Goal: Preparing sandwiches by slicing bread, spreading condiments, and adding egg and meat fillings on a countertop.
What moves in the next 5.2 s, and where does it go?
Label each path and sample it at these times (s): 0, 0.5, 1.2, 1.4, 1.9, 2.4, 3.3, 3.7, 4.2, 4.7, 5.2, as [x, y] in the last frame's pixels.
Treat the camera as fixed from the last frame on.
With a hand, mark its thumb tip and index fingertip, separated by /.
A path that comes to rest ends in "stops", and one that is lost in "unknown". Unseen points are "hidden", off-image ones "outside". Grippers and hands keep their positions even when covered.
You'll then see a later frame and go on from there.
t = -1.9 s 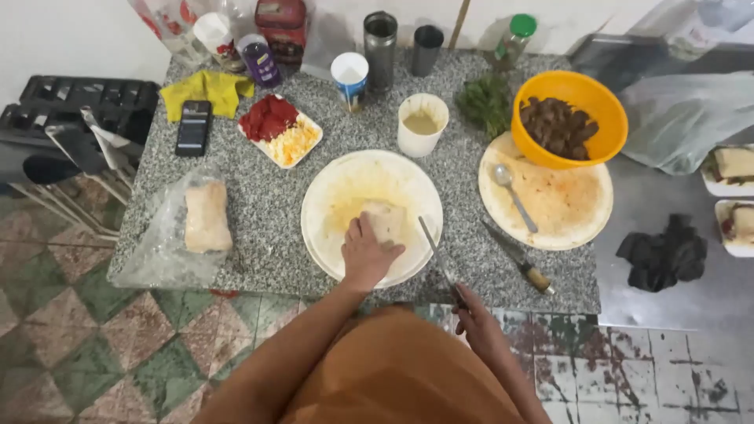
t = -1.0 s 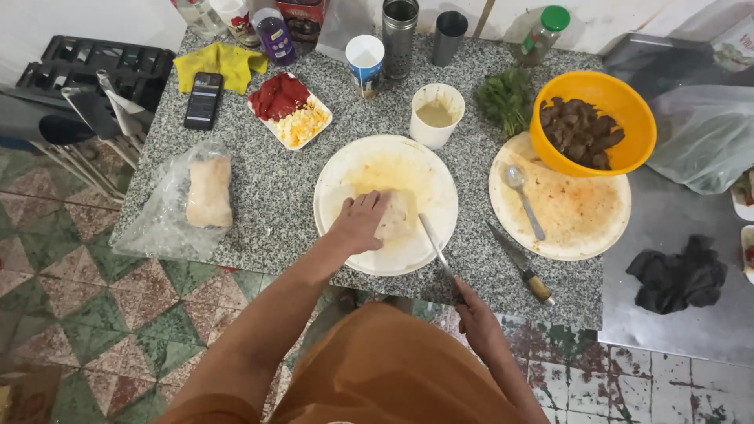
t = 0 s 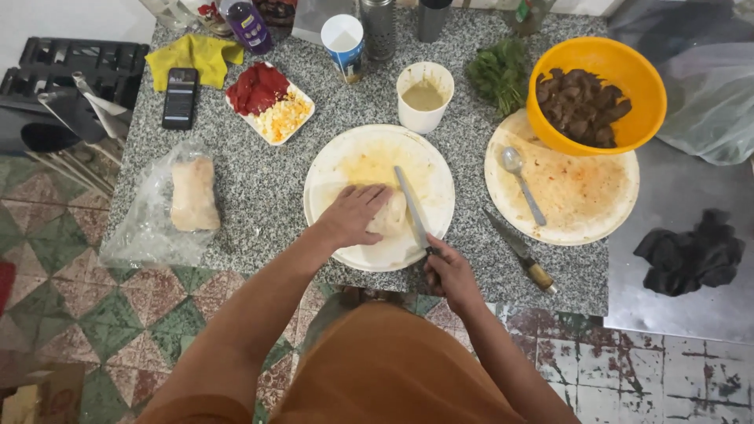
long bread knife with black handle: [417, 221] [416, 216] [412, 220] [415, 238] [407, 224] [406, 235] [396, 227] [409, 237] [396, 226] [392, 228] [388, 226]
left hand: [380, 239]/[391, 190] [389, 238]/[390, 189] [395, 231]/[391, 186] [395, 231]/[392, 186] [400, 225]/[392, 182] [399, 222]/[392, 182] [389, 208]/[389, 180] [385, 207]/[383, 182] [384, 205]/[385, 185] [384, 204]/[385, 185] [327, 188]/[329, 168]
right hand: [432, 258]/[430, 237] [434, 254]/[431, 235] [428, 261]/[425, 242] [431, 276]/[428, 254] [417, 256]/[416, 236] [415, 267]/[412, 248] [406, 250]/[406, 237] [425, 263]/[423, 251] [412, 243]/[411, 236] [409, 252]/[409, 246] [411, 261]/[407, 243]

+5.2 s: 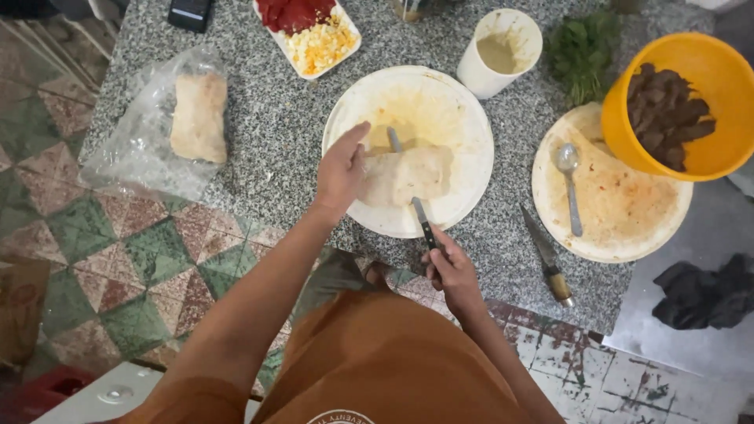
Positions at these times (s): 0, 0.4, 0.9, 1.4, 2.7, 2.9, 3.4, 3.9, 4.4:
long bread knife with black handle: [417, 205] [416, 210] [408, 205] [403, 213] [391, 219] [387, 214] [387, 218] [385, 218] [380, 217]
left hand: [360, 149]/[367, 127] [401, 201]/[393, 157] [399, 202]/[396, 162] [395, 190]/[396, 160] [392, 184]/[397, 157] [396, 187]/[399, 158] stops
right hand: [436, 249]/[433, 227] [434, 246]/[429, 227] [421, 239]/[421, 221] [419, 254]/[418, 234] [408, 260]/[407, 240] [402, 244]/[401, 225] [408, 251]/[404, 232] [411, 254]/[406, 235] [407, 248]/[401, 231]

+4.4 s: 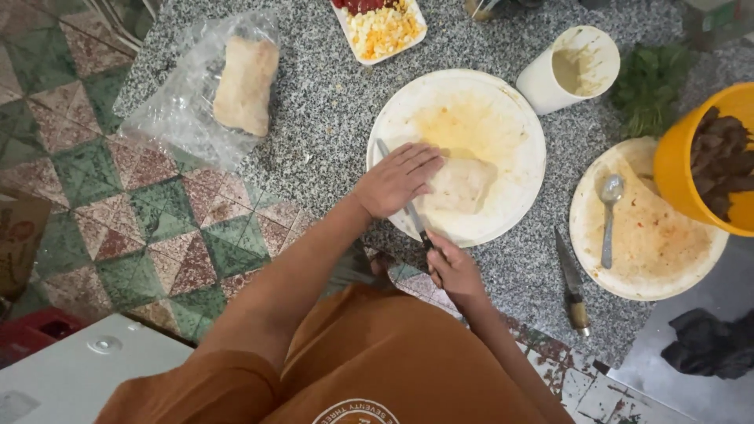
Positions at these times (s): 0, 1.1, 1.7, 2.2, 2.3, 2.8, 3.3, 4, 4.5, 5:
long bread knife with black handle: [413, 216] [457, 287] [533, 230] [526, 227] stops
bread roll top half: [448, 184] [453, 187] [456, 194] [428, 160] [420, 149] [344, 60] [333, 49] [360, 86] [356, 77] [356, 77]
left hand: [434, 193]/[445, 160] [442, 196]/[454, 151] [430, 216]/[444, 163] [446, 211]/[439, 155] [457, 200]/[439, 157] [398, 135]/[398, 137] [373, 117]/[383, 86] [398, 150]/[407, 147] [437, 162]/[472, 147] [450, 170]/[466, 166]
right hand: [435, 251]/[431, 232] [504, 341]/[482, 330] [510, 292]/[533, 261] [470, 254]/[479, 232] [455, 244]/[471, 222] [442, 238]/[459, 220] [425, 240]/[444, 217] [423, 240]/[436, 226] [436, 235]/[446, 226] [413, 253]/[423, 241]

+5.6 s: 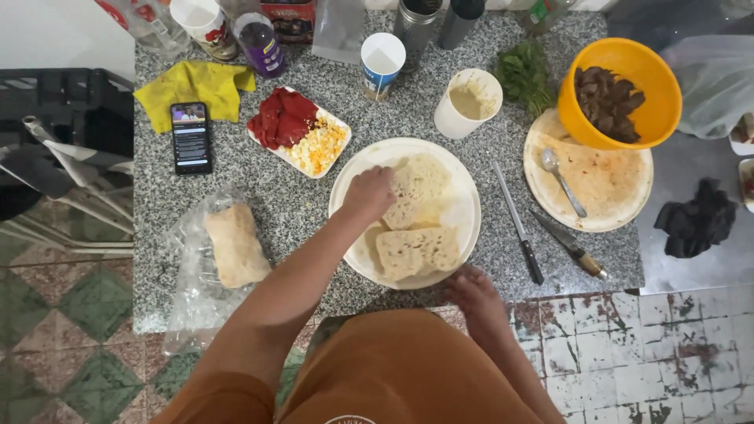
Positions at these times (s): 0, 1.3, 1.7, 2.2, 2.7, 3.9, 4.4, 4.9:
bread roll top half: [417, 252] [440, 205] [440, 200] [429, 179] stops
bread roll bottom half: [416, 192] [394, 203] [395, 203] [392, 204] [393, 203] [392, 207] [379, 197] [379, 197]
left hand: [392, 198]/[390, 179] [385, 213]/[395, 191] [389, 203]/[387, 200] [387, 213]/[386, 206] [388, 211]/[387, 207] [393, 208]/[390, 204] unknown
right hand: [458, 279]/[458, 266] [439, 260]/[455, 225] [432, 263]/[435, 236] [407, 275]/[396, 243] [409, 277]/[398, 244] [410, 279]/[398, 248] [431, 279]/[426, 258] [441, 277]/[441, 251]

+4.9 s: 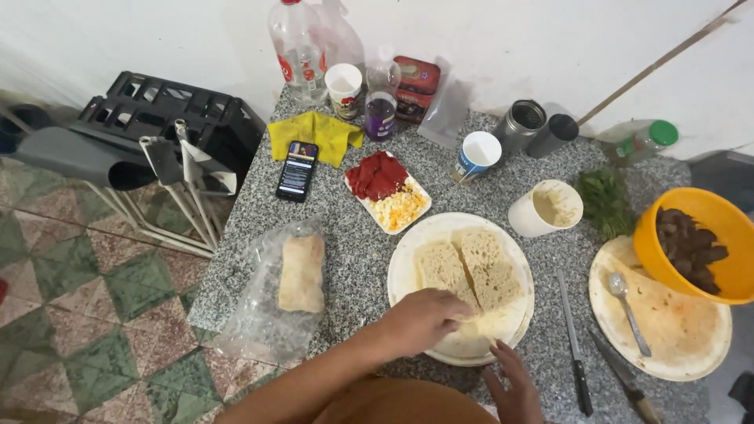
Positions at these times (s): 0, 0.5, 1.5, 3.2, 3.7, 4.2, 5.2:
bread roll top half: [487, 267] [484, 272] [478, 272] [518, 277] [518, 277] [496, 277] [491, 277]
left hand: [462, 327]/[477, 320] [473, 297]/[476, 281] [488, 291]/[485, 286] unknown
right hand: [487, 373]/[492, 345] [502, 324]/[519, 299] [503, 333]/[503, 307] [510, 320]/[513, 299] [520, 346]/[525, 319] [494, 344]/[496, 317] [482, 350]/[479, 316]

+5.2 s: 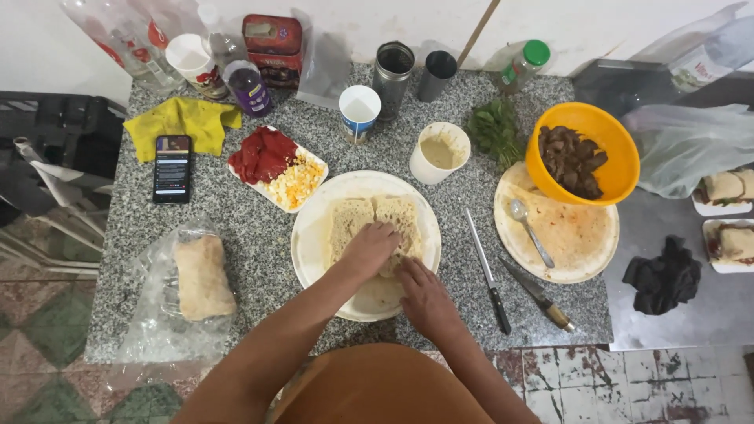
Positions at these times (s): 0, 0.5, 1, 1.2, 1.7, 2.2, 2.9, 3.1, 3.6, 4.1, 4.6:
metal spoon: [530, 231] [530, 231] [530, 231] [530, 231] [532, 229] [529, 226] [514, 161] [489, 145] [441, 142] [476, 161] [430, 226]
left hand: [395, 246]/[393, 249] [398, 244]/[396, 248] [392, 217]/[392, 216] [379, 212]/[378, 212] [356, 246]/[363, 250] [347, 258]/[348, 256] [308, 266]/[312, 272] [300, 279]/[305, 270] [284, 292]/[288, 283] [303, 276]/[306, 270] [372, 227]/[372, 216]
right hand: [404, 303]/[394, 272] [405, 301]/[395, 270] [407, 305]/[397, 275] [420, 287]/[419, 264] [542, 256]/[550, 251] [541, 248]/[538, 243] [520, 202]/[515, 181] [498, 156]/[486, 165] [446, 140]/[443, 140] [506, 167]/[498, 164] [471, 239]/[453, 233]

